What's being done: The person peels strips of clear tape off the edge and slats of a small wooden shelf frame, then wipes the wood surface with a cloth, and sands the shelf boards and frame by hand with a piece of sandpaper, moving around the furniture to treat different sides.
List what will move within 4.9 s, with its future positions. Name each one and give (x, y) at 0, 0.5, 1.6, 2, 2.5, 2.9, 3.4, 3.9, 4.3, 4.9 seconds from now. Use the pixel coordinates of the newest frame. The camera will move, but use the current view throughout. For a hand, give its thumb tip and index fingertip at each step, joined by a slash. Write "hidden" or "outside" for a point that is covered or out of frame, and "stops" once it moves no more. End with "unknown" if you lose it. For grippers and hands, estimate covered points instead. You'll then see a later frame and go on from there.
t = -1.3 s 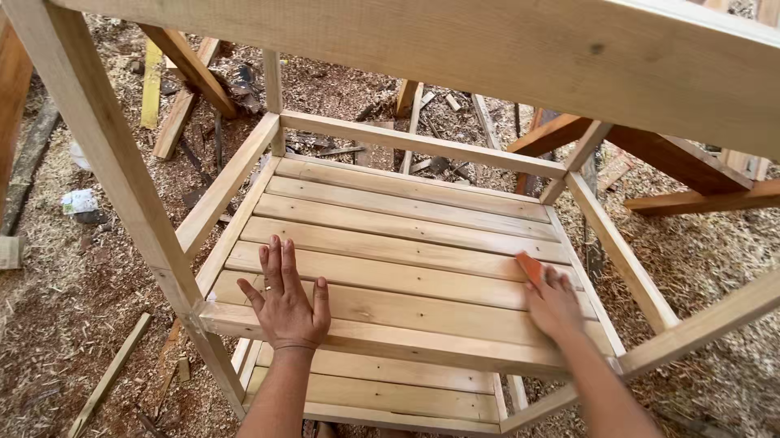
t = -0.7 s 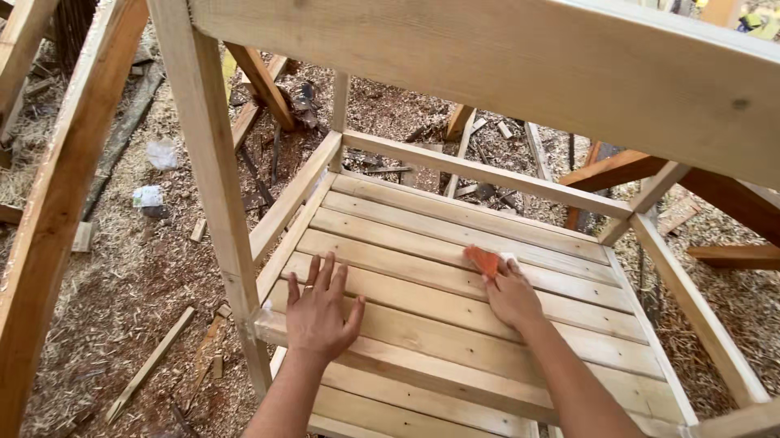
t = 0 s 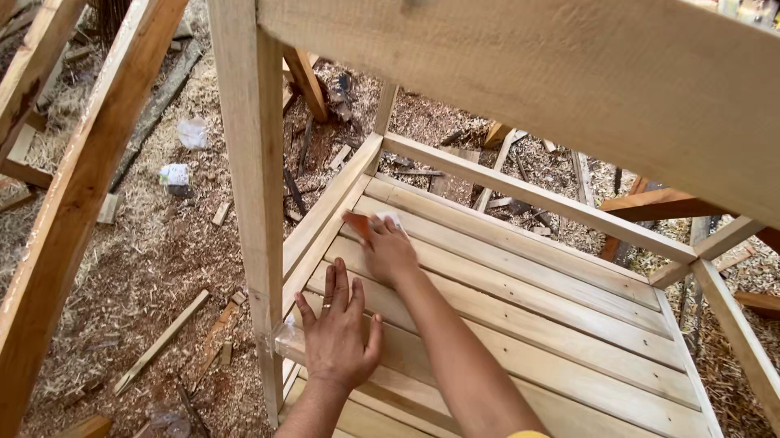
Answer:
folded orange sandpaper with white backing: (367, 224) (355, 237) (349, 236) (360, 241) (374, 270) (392, 314) (411, 301) (441, 288) (389, 264) (403, 262)
left hand: (373, 320)/(353, 279) (366, 322)/(350, 272) (364, 323)/(344, 272) (364, 323)/(348, 271) (365, 319)/(340, 269) (365, 319)/(339, 270) (366, 322)/(341, 270) (368, 318)/(346, 268) (375, 317)/(351, 273) (373, 277)/(350, 243)
right hand: (364, 245)/(362, 225) (353, 267)/(345, 238) (357, 260)/(356, 239) (365, 264)/(365, 243) (356, 307)/(347, 274) (386, 336)/(373, 302) (403, 318)/(393, 288) (425, 303)/(413, 277) (386, 282)/(371, 252) (398, 274)/(394, 244)

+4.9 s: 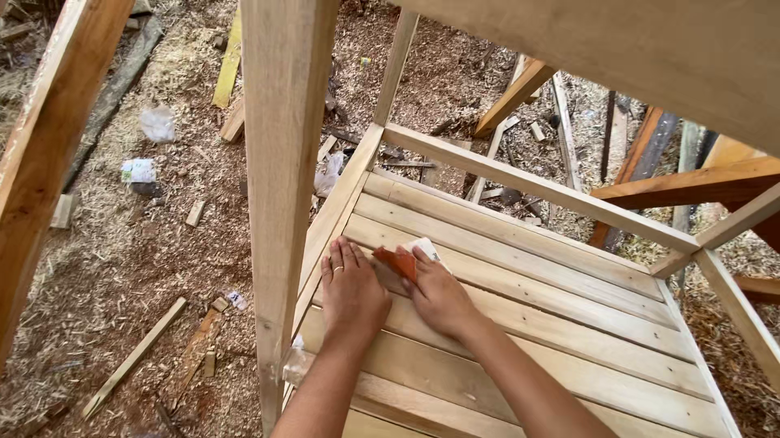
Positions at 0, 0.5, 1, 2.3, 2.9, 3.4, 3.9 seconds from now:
folded orange sandpaper with white backing: (405, 259) (390, 214) (400, 222) (370, 190) (429, 195) (386, 221) (519, 283)
left hand: (374, 277)/(348, 241) (374, 273)/(350, 237) (374, 273)/(350, 239) (371, 269)/(350, 236) (370, 272)/(349, 238) (365, 261)/(345, 232) (376, 322)/(360, 281)
right hand: (399, 273)/(394, 241) (386, 230)/(385, 215) (394, 230)/(395, 221) (375, 200)/(377, 194) (424, 206)/(424, 198) (393, 243)/(390, 222) (507, 291)/(502, 283)

